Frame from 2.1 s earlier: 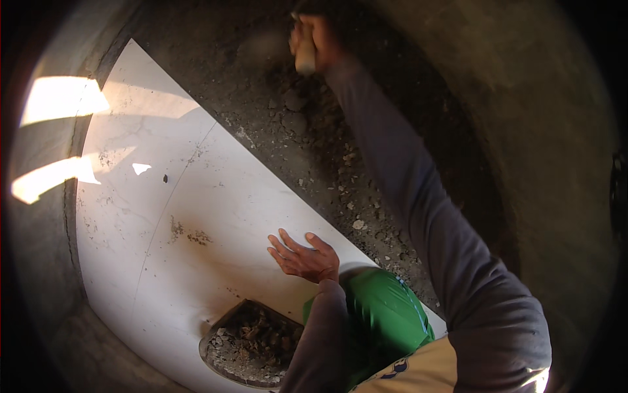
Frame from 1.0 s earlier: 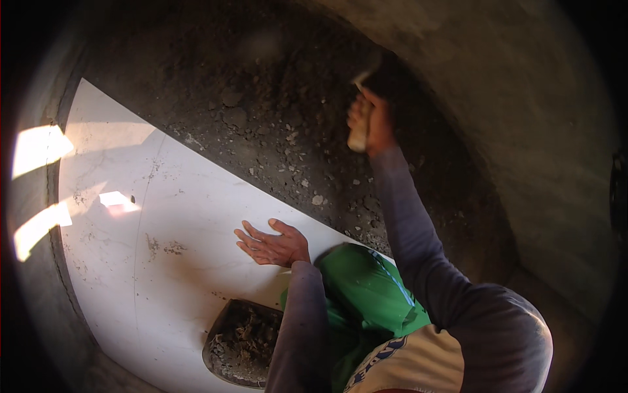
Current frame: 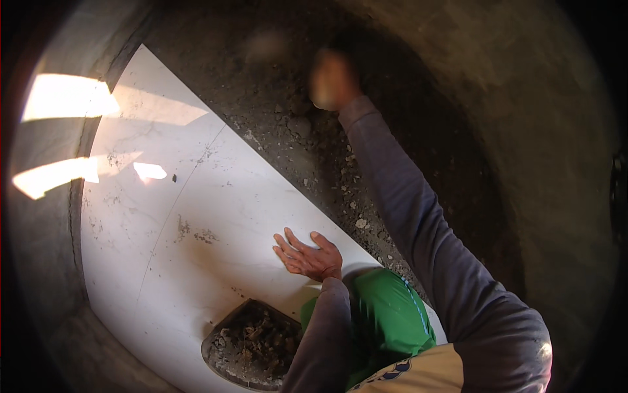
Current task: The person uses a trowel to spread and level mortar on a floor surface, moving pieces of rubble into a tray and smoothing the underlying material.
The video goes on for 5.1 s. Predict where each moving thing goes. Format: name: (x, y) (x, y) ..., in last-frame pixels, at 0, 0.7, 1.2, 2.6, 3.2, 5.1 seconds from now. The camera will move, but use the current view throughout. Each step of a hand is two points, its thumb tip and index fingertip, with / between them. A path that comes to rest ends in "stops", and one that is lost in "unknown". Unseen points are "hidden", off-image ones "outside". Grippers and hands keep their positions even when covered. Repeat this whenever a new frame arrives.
wooden-handled trowel: (329, 61) (243, 9) outside (345, 69) (322, 45) (430, 193)
left hand: (310, 231)/(284, 229) (213, 151)/(192, 151) (211, 154)/(191, 160) (214, 154)/(190, 158) (211, 155)/(188, 157) (312, 237)/(286, 231)
right hand: (325, 55)/(326, 64) (242, 7)/(243, 15) outside/(249, 4) (349, 74)/(344, 83) (327, 48)/(326, 58) (432, 192)/(426, 205)

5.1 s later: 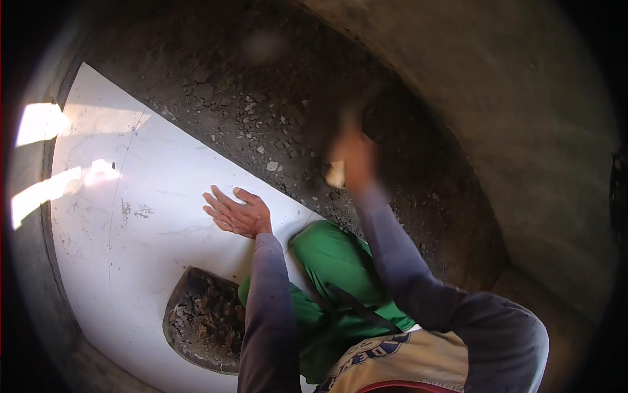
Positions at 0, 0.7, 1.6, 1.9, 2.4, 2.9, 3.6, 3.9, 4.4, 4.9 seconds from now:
wooden-handled trowel: (348, 123) (386, 158) (377, 124) (418, 177) (429, 218) (422, 231) (435, 206) (401, 126) (383, 129) (313, 126)
left hand: (236, 189)/(214, 188) (231, 187)/(207, 187) (231, 183)/(207, 182) (227, 180)/(202, 180) (251, 270)/(244, 262) (317, 228)/(312, 210) (262, 255)/(254, 236) (292, 259)/(281, 249) (248, 296)/(240, 289) (259, 308)/(253, 300)
right hand: (350, 122)/(346, 136) (382, 161)/(376, 171) (378, 117)/(376, 127) (419, 180)/(413, 189) (431, 221)/(425, 227) (426, 236)/(418, 242) (436, 212)/(431, 220) (403, 123)/(400, 132) (386, 136)/(382, 146) (317, 130)/(317, 139)

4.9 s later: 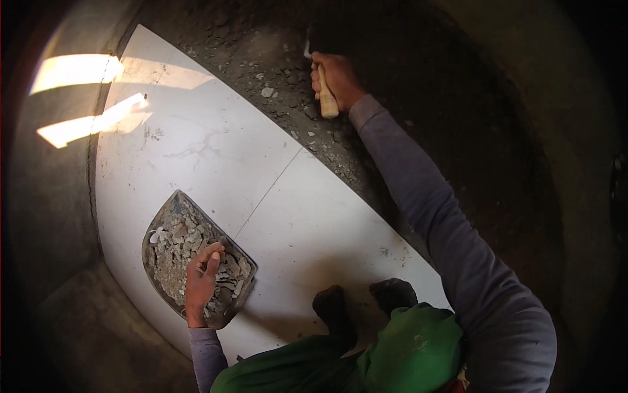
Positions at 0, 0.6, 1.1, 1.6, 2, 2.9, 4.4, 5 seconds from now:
wooden-handled trowel: (308, 51) (312, 71) (416, 137) (459, 118) (472, 188) (377, 22) (312, 5) (244, 8)
left hand: (217, 254)/(220, 246) (221, 245)/(219, 235) (350, 159)/(331, 133) (242, 195)/(231, 167) (316, 252)/(291, 238) (282, 219)/(286, 198) (258, 109)/(228, 116) (246, 118)/(215, 125)
right hand: (313, 55)/(314, 67) (317, 72)/(320, 87) (420, 149)/(416, 164) (461, 124)/(455, 133) (471, 195)/(462, 207) (370, 19)/(373, 33) (309, 2)/(310, 11) (231, 11)/(236, 19)

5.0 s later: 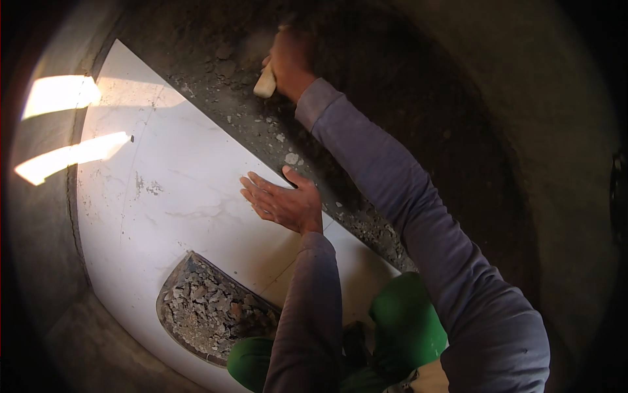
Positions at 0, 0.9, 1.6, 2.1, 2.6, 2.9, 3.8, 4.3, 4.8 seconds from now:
wooden-handled trowel: (283, 28) (405, 126) (503, 238) (489, 186) (492, 253) (464, 237) (480, 276) (485, 293) (494, 296)
flat grey rubble piece: hidden hidden (489, 210) (416, 224) (224, 341) hidden hidden hidden hidden
left hand: (286, 170)/(250, 175) (303, 155)/(265, 160) (473, 211)/(471, 191) (407, 228)/(420, 209) (232, 343)/(213, 334) (241, 324)/(218, 314) (231, 285)/(224, 269) (271, 253)/(266, 236) (302, 218)/(304, 201)
right hand: (268, 30)/(271, 40) (413, 130)/(407, 144) (498, 245)/(488, 252) (490, 185)/(483, 194) (492, 257)/(483, 262) (464, 247)/(457, 255) (481, 286)/(475, 283) (485, 302)/(477, 304) (491, 302)/(486, 303)

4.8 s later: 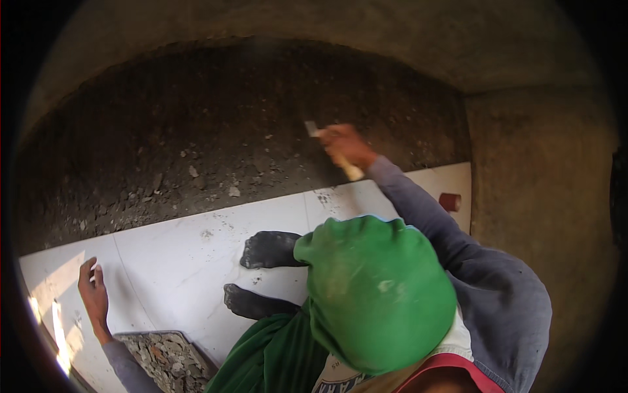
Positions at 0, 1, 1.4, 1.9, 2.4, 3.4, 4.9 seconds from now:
wooden-handled trowel: (313, 130) (281, 200) (379, 131) (374, 107) (298, 89) (356, 94) (336, 135)
small dark rubble piece: hidden hidden hidden hidden (358, 67) (358, 67) (403, 86)
left hand: (95, 268)/(93, 258) (174, 112)/(173, 103) (131, 255)/(127, 250) (113, 229)/(103, 222) (127, 225)/(118, 216) (112, 190)/(105, 181) (129, 264)/(127, 263)
right hand: (319, 137)/(321, 144) (302, 211)/(302, 212) (388, 138)/(383, 140) (385, 114)/(380, 118) (318, 93)/(313, 100) (368, 104)/(363, 108) (396, 85)/(408, 82)

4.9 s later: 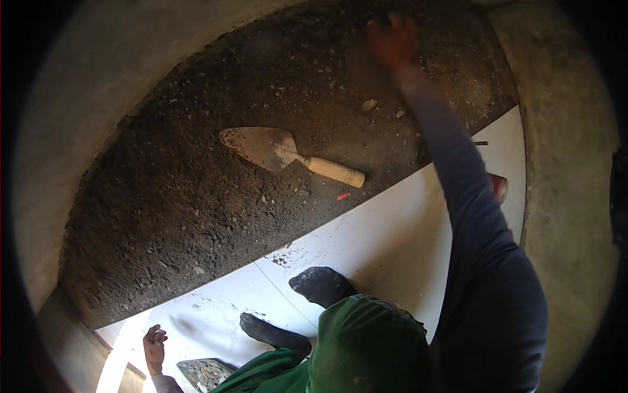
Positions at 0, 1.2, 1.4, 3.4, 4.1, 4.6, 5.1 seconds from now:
wooden-handled trowel: (289, 154) (289, 154) (289, 154) (279, 143) (209, 203) (219, 219) (244, 219)
small pale rubble piece: (369, 104) (369, 104) (366, 123) hidden hidden hidden hidden
left hand: (161, 334)/(161, 329) (170, 331)/(167, 324) (175, 329)/(173, 320) (211, 309)/(218, 309) (213, 255)/(199, 242) (184, 291)/(169, 288) (188, 299)/(169, 304)
right hand: (361, 26)/(382, 12) (352, 85)/(365, 67) (355, 120)/(366, 103) (327, 155)/(328, 127) (244, 243)/(238, 217) (251, 234)/(232, 220) (285, 230)/(263, 217)

